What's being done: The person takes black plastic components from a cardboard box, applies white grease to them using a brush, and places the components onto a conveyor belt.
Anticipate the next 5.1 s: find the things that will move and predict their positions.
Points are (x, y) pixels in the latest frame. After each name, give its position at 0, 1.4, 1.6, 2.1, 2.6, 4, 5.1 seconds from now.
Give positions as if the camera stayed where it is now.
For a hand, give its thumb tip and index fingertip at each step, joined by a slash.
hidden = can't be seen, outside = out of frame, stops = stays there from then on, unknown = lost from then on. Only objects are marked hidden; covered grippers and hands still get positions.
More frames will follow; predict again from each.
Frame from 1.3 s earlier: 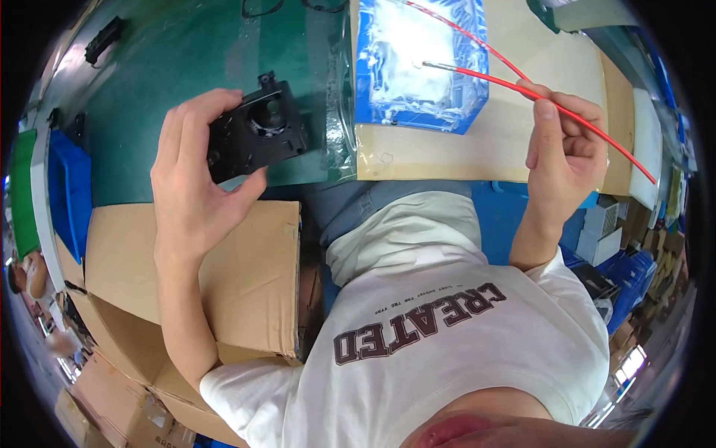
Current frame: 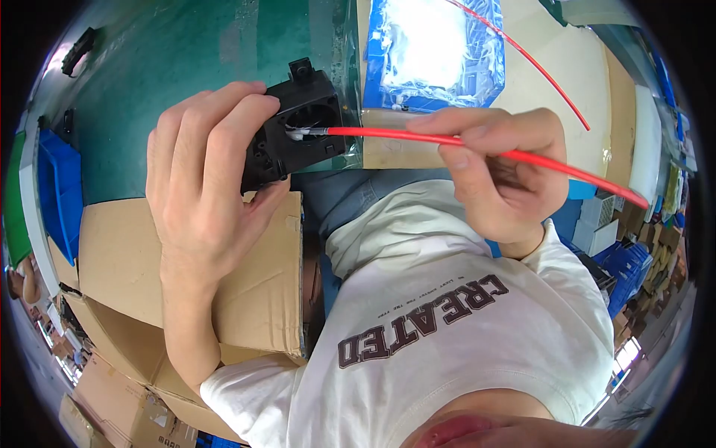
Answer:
red-handled grease brush: (475, 143) (538, 128) (565, 95) (575, 138) (569, 121) (507, 87) (536, 95)
black plastic component: (289, 129) (298, 128) (276, 117) hidden hidden outside outside
black plastic component: hidden hidden hidden hidden hidden (104, 359) (265, 150)
left hand: (250, 163)/(264, 99) (257, 160)/(278, 102) (271, 149)/(251, 79) outside (90, 276)/(78, 261) (116, 349)/(91, 342) (261, 178)/(244, 114)
right hand: (453, 147)/(478, 136) (551, 134)/(565, 120) (609, 129)/(615, 102) (565, 134)/(590, 138) (570, 124)/(581, 126) (513, 99)/(533, 94) (483, 85)/(498, 78)

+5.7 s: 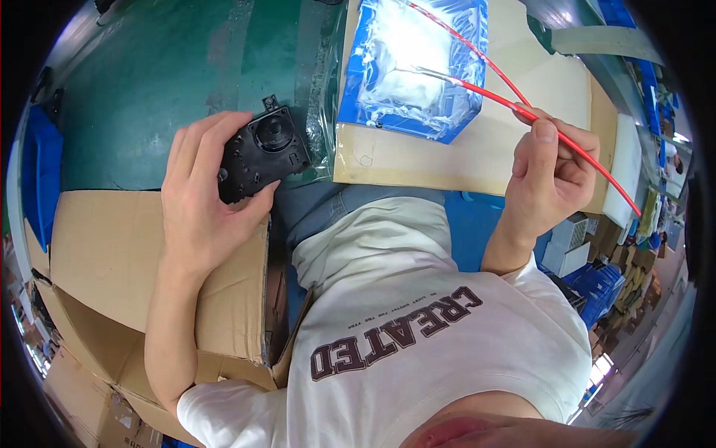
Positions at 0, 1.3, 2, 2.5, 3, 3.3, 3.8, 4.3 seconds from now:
red-handled grease brush: (543, 123) (446, 150) (430, 172) (415, 219) (425, 210) (446, 195) (459, 162) (491, 123)
black plastic component: (261, 153) (264, 157) (265, 160) (274, 158) (272, 159) (280, 165) stops
left hand: (252, 179)/(246, 114) (245, 187)/(246, 121) (239, 194)/(249, 133) (239, 193)/(258, 138) (242, 194)/(263, 142) (246, 194)/(271, 151) (245, 195)/(272, 152) (272, 195)/(262, 129)
right hand: (542, 121)/(554, 126) (475, 159)/(500, 148) (427, 180)/(460, 160) (396, 223)/(404, 213) (396, 210)/(411, 199) (399, 192)/(417, 181) (452, 156)/(475, 149) (544, 146)/(553, 129)

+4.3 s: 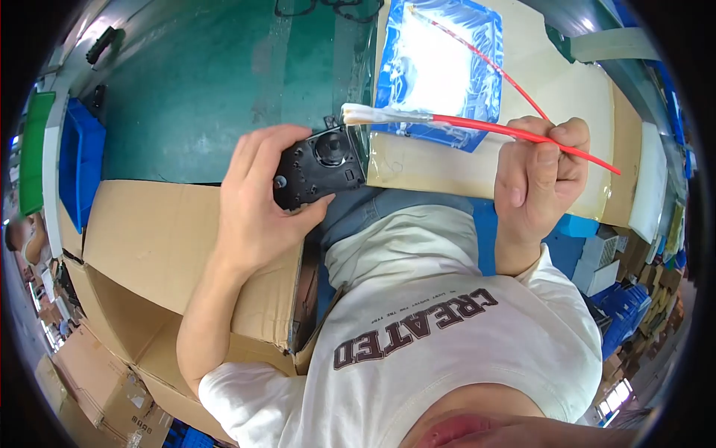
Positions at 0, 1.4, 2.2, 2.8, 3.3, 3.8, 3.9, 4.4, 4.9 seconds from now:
red-handled grease brush: (498, 129) (538, 140) (533, 133) (533, 126) (549, 162) (526, 152) (527, 150) (530, 145) (528, 139)
black plastic component: (317, 167) outside stops
black plastic component: hidden (253, 380) (287, 344) (152, 362) (234, 174) (304, 73) (311, 68) (327, 86) (336, 91)
left hand: (311, 192)/(304, 134) (102, 268)/(97, 266) (294, 335)/(267, 298) (171, 368)/(134, 344) (253, 129)/(198, 139) (267, 66)/(228, 65) (267, 97)/(242, 57) (267, 123)/(281, 64) (270, 126)/(282, 68)
right hand: (546, 147)/(554, 131) (541, 150)/(551, 151) (528, 135)/(544, 132) (542, 134)/(550, 135) (529, 150)/(547, 152) (489, 132)/(500, 126) (484, 130)/(494, 124) (479, 130)/(486, 124) (483, 129)/(493, 124)

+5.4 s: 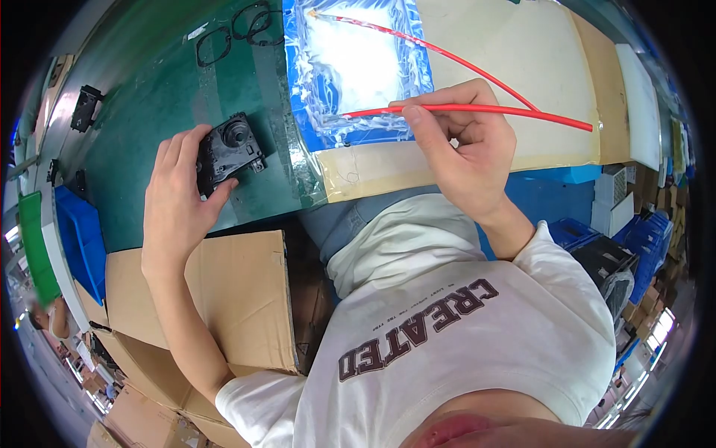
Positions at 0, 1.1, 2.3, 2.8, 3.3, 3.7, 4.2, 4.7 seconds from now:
red-handled grease brush: (464, 108) (504, 90) (350, 197) (356, 246) (377, 189) (385, 169) (510, 99) (516, 125)
black plastic component: (228, 153) (188, 199) (197, 218) (208, 210) (223, 208) (218, 201) (143, 112) (112, 103)
left hand: (220, 181)/(208, 127) (203, 210)/(182, 158) (208, 227)/(192, 187) (210, 227)/(200, 186) (213, 226)/(215, 192) (215, 222)/(210, 182) (160, 129)/(127, 108) (129, 81)/(102, 65)
right hand: (410, 113)/(421, 106) (517, 101)/(528, 96) (354, 211)/(353, 194) (340, 244)/(339, 240) (339, 200)/(331, 190) (398, 171)/(418, 155) (532, 112)/(546, 104) (525, 134)/(532, 131)

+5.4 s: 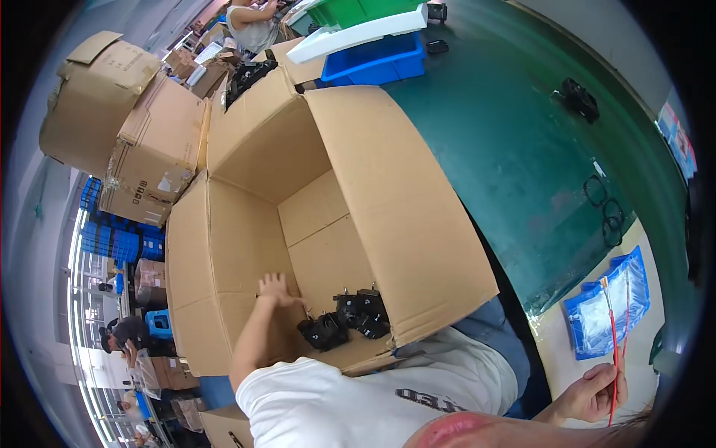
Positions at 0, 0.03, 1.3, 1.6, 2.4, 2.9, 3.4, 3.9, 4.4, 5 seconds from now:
red-handled grease brush: (618, 358) (616, 359) (614, 372) (615, 376) (610, 391) (621, 365) (624, 359) (623, 363) (625, 378) (599, 367)
black plastic component: (322, 332) (322, 332) (328, 330) (292, 327) (549, 228) (565, 242) (559, 246) (557, 250) (569, 246) (581, 261)
left hand: (308, 303)/(281, 273) (312, 304)/(287, 277) (312, 346)/(318, 317) (297, 341)/(295, 329) (565, 184)/(555, 190) (565, 222)/(581, 195) (539, 250)/(573, 226) (534, 254)/(573, 233) (548, 241)/(584, 233) (551, 248)/(598, 251)
right hand: (615, 369)/(618, 372) (614, 370)/(618, 373) (611, 382)/(617, 385) (614, 381)/(618, 385) (608, 384)/(615, 392) (618, 343)/(625, 347) (621, 337)/(626, 340) (622, 344)/(625, 348) (623, 385)/(625, 391) (593, 375)/(607, 381)

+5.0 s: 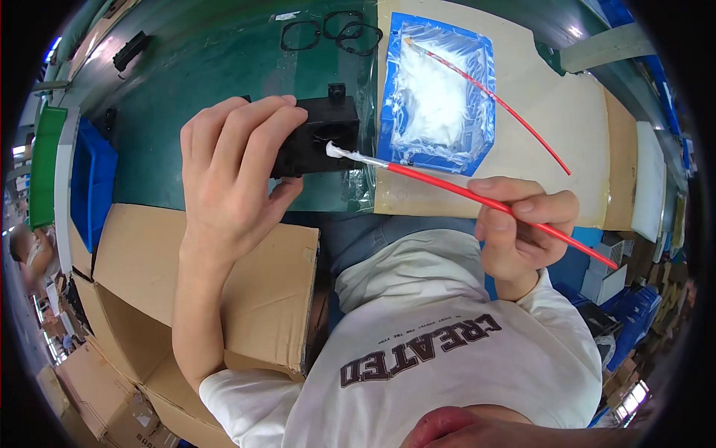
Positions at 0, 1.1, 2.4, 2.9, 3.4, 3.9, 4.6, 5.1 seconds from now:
red-handled grease brush: (487, 202) (485, 209) (565, 177) (536, 168) (542, 170) (550, 167) (530, 144) (520, 129)
black plastic component: (308, 136) (321, 145) outside outside stops
black plastic component: hidden hidden hidden (270, 378) (308, 345) (280, 358) (221, 173) (278, 150)
left hand: (269, 172)/(294, 113) (282, 181)/(316, 129) outside (83, 296)/(77, 289) (292, 338)/(284, 338) (269, 340)/(261, 332) (214, 197)/(210, 152) (286, 178)/(278, 126)
right hand: (490, 216)/(523, 204) (432, 201)/(450, 185) (568, 183)/(580, 185) (543, 180)/(556, 175) (545, 179)/(558, 176) (548, 171)/(567, 174) (495, 121)/(507, 119) (481, 109)/(491, 107)

